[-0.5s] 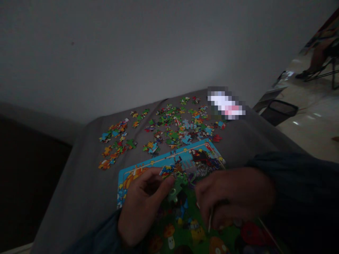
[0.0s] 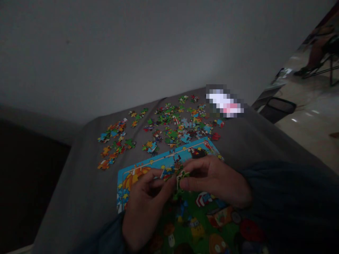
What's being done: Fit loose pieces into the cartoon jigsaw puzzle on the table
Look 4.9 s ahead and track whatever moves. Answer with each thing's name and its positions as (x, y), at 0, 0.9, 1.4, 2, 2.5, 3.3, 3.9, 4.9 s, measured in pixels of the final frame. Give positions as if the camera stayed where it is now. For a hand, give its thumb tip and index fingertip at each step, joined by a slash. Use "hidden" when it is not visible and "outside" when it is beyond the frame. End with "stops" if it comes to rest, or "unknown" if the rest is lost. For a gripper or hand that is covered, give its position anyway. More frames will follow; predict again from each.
blue and yellow puzzle piece: (167, 173) (165, 177) (160, 172) (167, 175) (169, 176) (169, 167) (172, 171) (166, 171)
dark green patterned puzzle piece: (177, 193) (180, 181) (177, 181) (179, 185) (180, 187) (178, 193) stops
green and red puzzle piece: (182, 176) (184, 172) (183, 169) (187, 167) (187, 169) (190, 175) (189, 174) (184, 171)
left hand: (177, 177)/(167, 182) (174, 182)/(169, 184) (167, 179)/(161, 184) (174, 183)/(164, 188) (177, 184)/(166, 193) (170, 175)/(172, 196) (176, 177)/(175, 183) (173, 179)/(166, 189)
right hand: (178, 189)/(181, 184) (181, 185)/(181, 174) (182, 178)/(184, 169) (184, 183)/(178, 157) (184, 183)/(179, 165) (183, 189)/(179, 166) (182, 190)/(177, 164) (181, 189)/(175, 170)

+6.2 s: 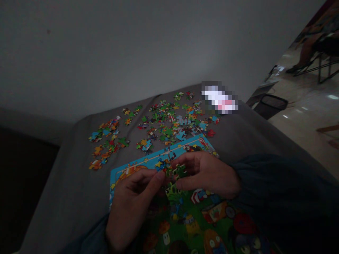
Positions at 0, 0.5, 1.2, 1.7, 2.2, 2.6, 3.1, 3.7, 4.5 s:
blue and yellow puzzle piece: (162, 167) (160, 167) (81, 139) (73, 141) (66, 141) (71, 142) (82, 142) (84, 145) (85, 143)
dark green patterned puzzle piece: (173, 191) (173, 191) (163, 208) (114, 240) (117, 234) (117, 234) (108, 242) (107, 244) (103, 253)
green and red puzzle piece: (179, 171) (179, 170) (170, 185) (121, 216) (116, 218) (119, 214) (118, 219) (124, 213) (132, 206)
left hand: (166, 173)/(165, 181) (166, 173)/(165, 180) (84, 147)/(86, 145) (78, 150)/(82, 148) (69, 151)/(78, 147) (75, 151)/(82, 147) (85, 153)/(92, 149) (83, 153)/(92, 150) (88, 154)/(94, 150)
right hand: (177, 190)/(171, 170) (177, 188)/(171, 169) (163, 204)/(160, 183) (118, 236)/(111, 216) (121, 242)/(122, 199) (144, 244)/(127, 235) (129, 243)/(123, 231) outside/(125, 239) (150, 240)/(137, 228)

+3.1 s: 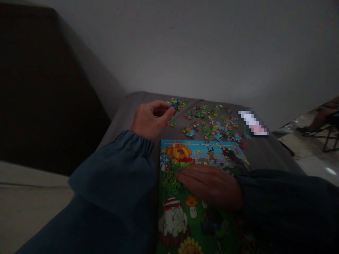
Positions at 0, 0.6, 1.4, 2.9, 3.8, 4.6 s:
green and red puzzle piece: (176, 169) (181, 167) (186, 165) (184, 164) hidden hidden
right hand: (188, 186)/(177, 179) (186, 199)/(176, 187) (200, 192)/(190, 181) (193, 192)/(191, 186) (180, 176)/(172, 171) (184, 180)/(177, 177)

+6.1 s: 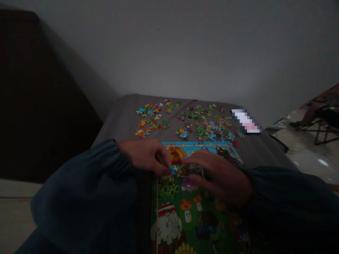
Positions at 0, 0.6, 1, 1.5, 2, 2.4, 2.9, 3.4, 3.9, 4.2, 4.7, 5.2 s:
blue and yellow puzzle piece: (176, 169) (172, 177) (161, 166) (158, 164) (159, 165) (159, 165) (159, 165) (159, 165) hidden hidden hidden hidden
left hand: (171, 174)/(171, 174) (175, 146)/(170, 156) (160, 122)/(158, 130) (160, 123)/(158, 130) (161, 124)/(159, 131) (162, 124)/(159, 131) (161, 125)/(158, 132) (163, 125)/(158, 132) (175, 131)/(174, 123) (174, 130)/(174, 123) (166, 135)/(167, 126) (188, 110)/(184, 108)
right hand: (188, 181)/(180, 165) (175, 172)/(170, 175) (161, 163)/(154, 160) (166, 171)/(162, 165) (165, 171)/(161, 164) (165, 172)/(161, 165) (193, 206)/(179, 191) (194, 209)/(181, 190) (235, 124)/(228, 124) (233, 128)/(226, 123) (227, 133)/(222, 126) (251, 122)/(243, 116)

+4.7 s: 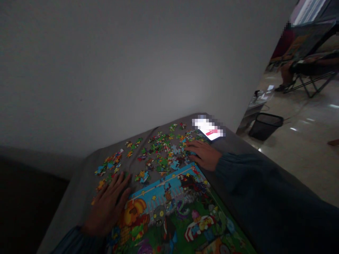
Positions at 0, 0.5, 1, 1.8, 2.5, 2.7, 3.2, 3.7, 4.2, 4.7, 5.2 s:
orange textured puzzle piece: hidden hidden hidden hidden hidden hidden (168, 130) (164, 133) (169, 155) (185, 168) (126, 241)
orange and green puzzle piece: hidden hidden hidden hidden hidden hidden hidden (165, 134) (170, 155) (117, 176) (110, 187)
left hand: (128, 191)/(131, 176) (136, 159)/(138, 153) (186, 144)/(187, 137) (211, 141)/(208, 132) (187, 129)/(186, 125) (172, 131)/(171, 126) (174, 129)/(173, 126) (171, 132)/(169, 130) (182, 157)/(182, 158) (119, 171)/(127, 168) (107, 175)/(117, 169)
right hand: (190, 156)/(184, 149) (208, 134)/(200, 130) (216, 130)/(207, 128) (214, 134)/(221, 112) (204, 139)/(200, 128) (195, 149)/(190, 140) (196, 151)/(191, 148) (197, 151)/(191, 148) (188, 151)/(181, 144) (184, 172)/(177, 167) outside

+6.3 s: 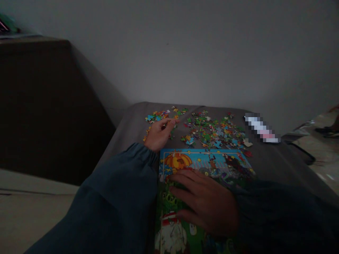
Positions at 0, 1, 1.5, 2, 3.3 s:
orange and green puzzle piece: hidden (173, 132) (178, 135) (182, 136) (196, 157)
left hand: (175, 121)/(180, 122) (180, 126)/(182, 126) (178, 126)/(183, 128) (183, 135)/(184, 130) (199, 159)/(191, 157)
right hand: (175, 217)/(170, 192) (171, 218)/(165, 188) (188, 225)/(180, 200) (197, 216)/(186, 188) (230, 146)/(222, 141)

